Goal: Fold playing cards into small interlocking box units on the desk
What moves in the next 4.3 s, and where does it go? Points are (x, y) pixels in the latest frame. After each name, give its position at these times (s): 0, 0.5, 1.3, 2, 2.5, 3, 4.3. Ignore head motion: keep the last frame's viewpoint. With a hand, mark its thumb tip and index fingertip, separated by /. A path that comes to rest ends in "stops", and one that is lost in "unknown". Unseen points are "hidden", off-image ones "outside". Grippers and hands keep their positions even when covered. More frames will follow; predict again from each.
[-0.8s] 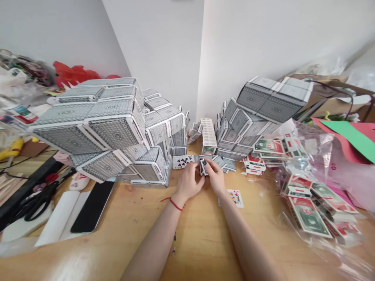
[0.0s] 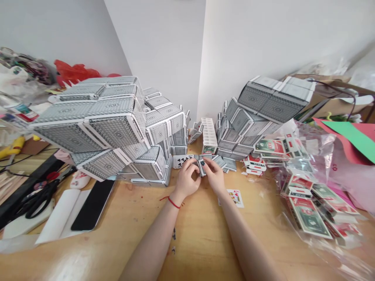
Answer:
left hand: (198, 176)/(200, 174) (196, 178)/(198, 177) (197, 178)/(198, 177) (197, 178)/(198, 180) (198, 178)/(198, 180) (199, 176)/(198, 178) (200, 175)/(198, 160)

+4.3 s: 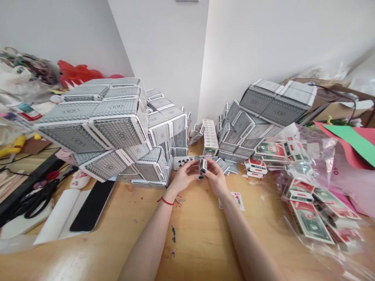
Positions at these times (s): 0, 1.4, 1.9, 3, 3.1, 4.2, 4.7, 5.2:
folded gray-backed card unit: (203, 167) (200, 170) (201, 169) (199, 167) (199, 168) (198, 166) (222, 165) (223, 167)
left hand: (201, 177)/(199, 162) (198, 178)/(199, 163) (198, 176)/(199, 162) (198, 176)/(199, 161) (200, 176)/(200, 162) (191, 165)/(193, 168) (190, 169)/(189, 157) (188, 169)/(192, 163)
right hand: (204, 171)/(206, 160) (203, 168)/(200, 169) (205, 168)/(200, 168) unknown

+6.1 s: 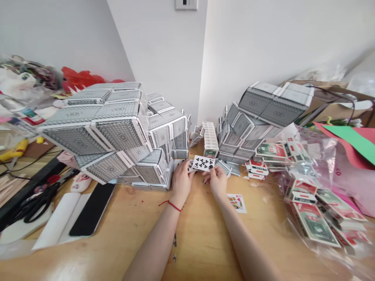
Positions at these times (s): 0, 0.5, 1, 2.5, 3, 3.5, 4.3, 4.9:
ten of clubs playing card: (203, 163) (205, 163) (199, 165) (200, 171) stops
black-suit playing card: hidden (183, 165) (187, 167) (192, 169) (192, 169) (191, 169) (193, 170) (208, 170)
left hand: (192, 172)/(193, 162) (192, 171)/(194, 165) (193, 171)/(198, 164) (192, 169)/(190, 164) (193, 169)/(190, 165) (193, 169)/(190, 165) (192, 167)/(193, 164) (198, 172)/(198, 168)
right hand: (211, 166)/(210, 170) (210, 168)/(212, 168) (201, 172)/(202, 170) (206, 168)/(207, 176) (204, 170)/(202, 171) stops

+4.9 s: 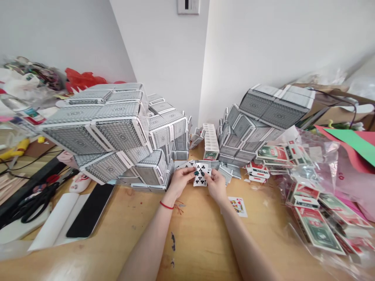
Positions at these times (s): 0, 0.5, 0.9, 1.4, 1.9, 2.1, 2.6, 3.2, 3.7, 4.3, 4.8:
left hand: (198, 174)/(198, 169) (196, 172)/(195, 172) (194, 171)/(194, 176) (200, 174)/(198, 184) (199, 174)/(197, 184) (196, 173)/(196, 181) (192, 171)/(193, 177) (198, 175)/(199, 176) (198, 177)/(199, 176) (193, 173)/(195, 178) (190, 169)/(191, 178)
right hand: (203, 173)/(203, 172) (203, 175)/(204, 173) (202, 174)/(205, 175) (208, 172)/(210, 174) (207, 172)/(209, 175) (204, 173)/(206, 175) (203, 173)/(198, 170) (205, 174)/(202, 175) (207, 171)/(204, 177) (203, 174)/(201, 175) (206, 171)/(201, 174)

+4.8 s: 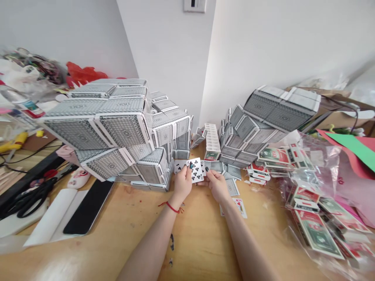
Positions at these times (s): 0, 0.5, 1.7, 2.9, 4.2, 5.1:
ten of clubs playing card: (195, 170) (200, 174) (198, 176) (201, 178) (198, 180) (199, 184)
left hand: (191, 169)/(191, 177) (196, 173)/(195, 182) (195, 167)/(198, 167) (194, 173)/(198, 169) (199, 172)/(199, 173) (199, 173)/(200, 176)
right hand: (207, 171)/(201, 173) (204, 174)/(206, 178) (203, 176)/(203, 175) (206, 173)/(204, 170) (203, 173)/(202, 177) (201, 176)/(199, 179)

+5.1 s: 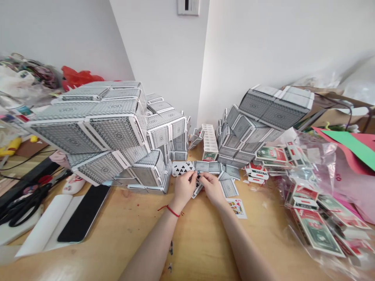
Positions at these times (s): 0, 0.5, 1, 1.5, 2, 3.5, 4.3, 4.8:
ten of clubs playing card: (197, 186) (194, 185) (199, 175) (197, 168) (199, 173) (196, 182) (195, 179) (192, 181)
left hand: (197, 174)/(198, 177) (193, 172)/(194, 179) (195, 171)/(196, 173) (191, 169)/(190, 167) (192, 172)/(194, 169) (193, 174)/(192, 177) (195, 172)/(196, 170) (193, 171)/(194, 175)
right hand: (199, 178)/(197, 181) (199, 181)/(193, 178) (204, 172)/(202, 172) (199, 175)/(197, 176) (203, 173)/(202, 170) (199, 174)/(197, 176) (198, 176)/(195, 174) (197, 180)/(195, 180)

